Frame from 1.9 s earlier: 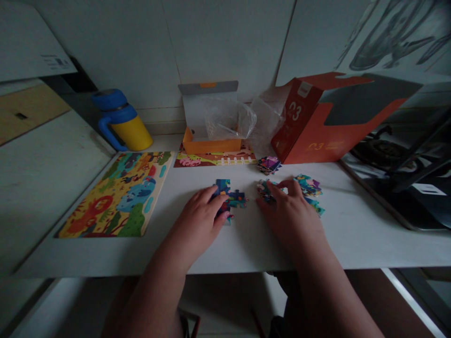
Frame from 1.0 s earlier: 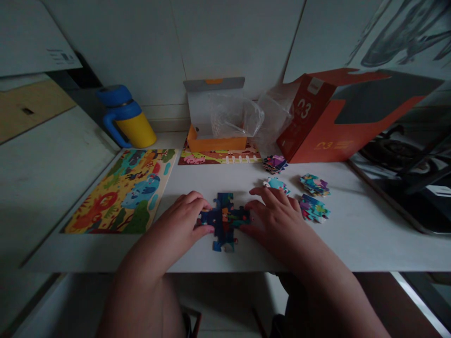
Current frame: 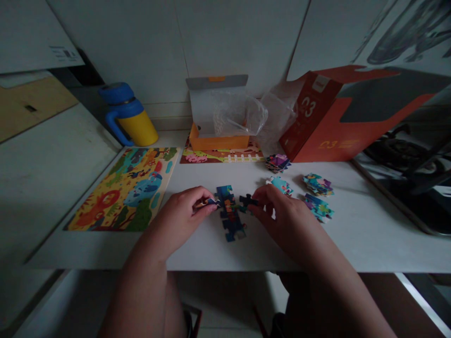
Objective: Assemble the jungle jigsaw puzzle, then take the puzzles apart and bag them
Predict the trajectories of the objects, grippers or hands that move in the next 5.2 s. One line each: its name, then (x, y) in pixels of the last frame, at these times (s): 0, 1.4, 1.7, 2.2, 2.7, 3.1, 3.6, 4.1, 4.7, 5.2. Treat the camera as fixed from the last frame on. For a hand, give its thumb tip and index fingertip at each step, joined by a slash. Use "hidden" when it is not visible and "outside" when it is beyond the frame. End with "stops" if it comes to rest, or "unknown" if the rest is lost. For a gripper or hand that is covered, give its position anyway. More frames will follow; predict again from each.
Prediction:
left hand: (215, 206)/(214, 205) (222, 206)/(217, 196) (221, 206)/(211, 199) (216, 203)/(209, 192) (218, 200)/(214, 196) (215, 198)/(216, 194) (223, 204)/(228, 199) (215, 198)/(226, 193) (217, 196)/(219, 200) (225, 201)/(227, 202)
right hand: (256, 208)/(255, 203) (246, 235)/(247, 222) (253, 234)/(256, 222) (252, 234)/(254, 223) (245, 233)/(245, 214) (244, 236)/(251, 219) (237, 234)/(239, 213) (227, 221)/(231, 209) (225, 222)/(235, 209) (228, 217)/(232, 206)

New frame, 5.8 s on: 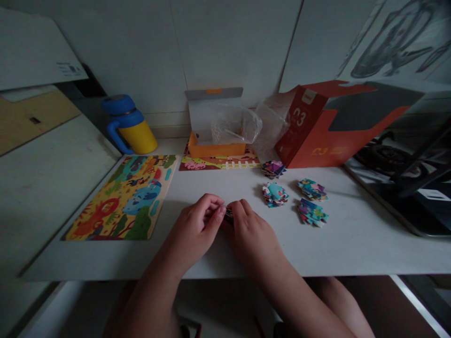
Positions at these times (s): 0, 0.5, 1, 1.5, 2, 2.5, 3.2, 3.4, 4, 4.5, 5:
dark blue puzzle pieces: (229, 215) (230, 218) (235, 213) (250, 205) (275, 192) (270, 194) (266, 197) (266, 196) (265, 198) (273, 192) (279, 200)
turquoise puzzle piece stack: (275, 194) (275, 194) (275, 194) (275, 194) (275, 194) (275, 194) (275, 194) (275, 194) (275, 194) (275, 203) (279, 209)
clear plastic zip bag: (236, 126) (236, 126) (239, 134) (223, 140) (221, 173) (219, 172) (216, 177) (217, 181) stops
left hand: (224, 210)/(224, 207) (219, 190)/(220, 180) (224, 156)/(225, 161) (206, 162)/(208, 159) (195, 151)/(193, 162) (203, 162)/(188, 140) (200, 160)/(196, 162) (199, 160)/(196, 160) (203, 163)/(201, 160) stops
right hand: (229, 218)/(229, 217) (229, 223)/(231, 217) (230, 217)/(234, 212) (243, 209)/(250, 201) (270, 185)/(277, 182) (261, 190)/(276, 197) (257, 197)/(274, 197) (257, 197)/(273, 194) (257, 201)/(274, 191) (264, 206)/(272, 190) (273, 219)/(281, 208)

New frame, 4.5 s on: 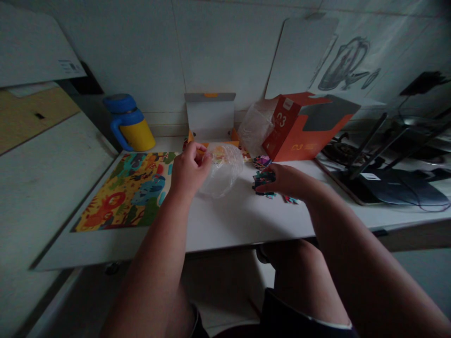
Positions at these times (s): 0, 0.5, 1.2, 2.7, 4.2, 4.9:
purple puzzle piece stack: (261, 161) (261, 161) (261, 161) (261, 161) (265, 169) (265, 171)
clear plastic zip bag: (222, 169) (222, 171) (222, 170) (236, 168) (240, 174) (240, 174)
left hand: (207, 155)/(206, 153) (208, 156)/(207, 153) (208, 156)/(206, 153) (224, 165)/(230, 154) stops
right hand: (257, 191)/(263, 178) (264, 201)/(270, 193) (262, 202)/(262, 186) unknown

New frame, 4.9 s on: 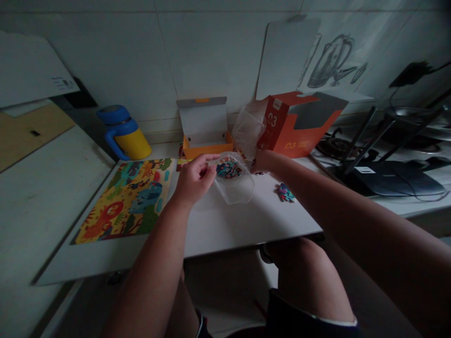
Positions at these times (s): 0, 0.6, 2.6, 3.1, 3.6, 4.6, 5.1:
clear plastic zip bag: (233, 177) (233, 177) (230, 172) (233, 172) (232, 171) (233, 167) (229, 166)
left hand: (215, 167)/(219, 158) (215, 167)/(219, 158) (217, 166)/(218, 158) (215, 168)/(218, 159) (210, 171)/(214, 155) (211, 177)/(218, 159) (208, 175)/(215, 156)
right hand: (250, 172)/(252, 168) (254, 175)/(255, 172) (240, 161)/(246, 168) (275, 173)/(289, 177) unknown

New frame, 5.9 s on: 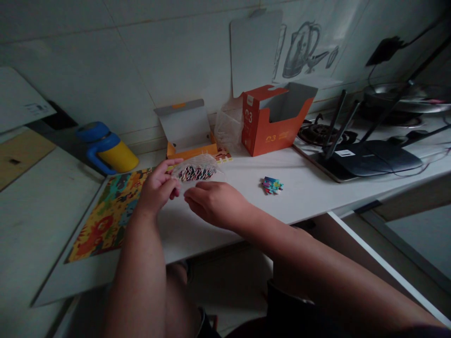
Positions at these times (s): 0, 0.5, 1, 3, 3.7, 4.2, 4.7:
clear plastic zip bag: (199, 172) (203, 176) (202, 178) (197, 169) (176, 172) (224, 169) (282, 141)
left hand: (179, 182)/(182, 161) (181, 181)/(185, 162) (182, 182)/(184, 161) (180, 181)/(183, 162) (158, 170)/(155, 154) (141, 162)/(148, 156) (174, 167)/(176, 169)
right hand: (189, 200)/(189, 200) (268, 193)/(276, 184) (268, 196)/(273, 188) (176, 171)/(179, 170) (195, 202)/(190, 176) (225, 142)/(232, 146) (310, 123)/(314, 124)

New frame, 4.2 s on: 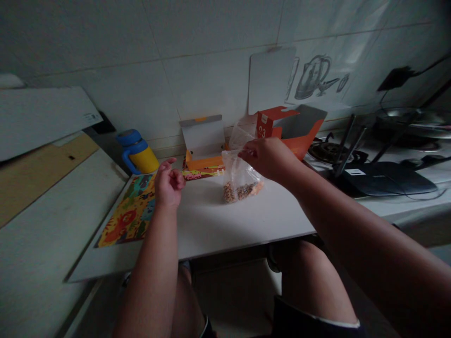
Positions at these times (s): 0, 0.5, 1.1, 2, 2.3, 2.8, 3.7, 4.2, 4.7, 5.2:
clear plastic zip bag: (241, 177) (293, 156) (310, 166) stops
jungle jigsaw puzzle: (133, 207) (133, 207) (133, 207) (147, 205) (149, 205) (145, 207) (167, 219) (173, 215) (186, 217) (221, 206)
left hand: (171, 165)/(175, 161) (195, 172)/(196, 174) (211, 188)/(211, 190) (146, 200)/(142, 201) (135, 208)/(129, 210) (124, 211)/(117, 215) (162, 256)/(155, 250) (134, 208)/(133, 206) (151, 228)/(147, 223) (201, 240)/(190, 225)
right hand: (242, 153)/(247, 158) (320, 142)/(324, 142) (289, 172)/(297, 153) (285, 204)/(283, 196) (246, 234)/(240, 226) (161, 253)/(165, 232) (201, 222)/(202, 217) (160, 273)/(159, 248) (215, 252)/(198, 240) (262, 224)/(249, 209)

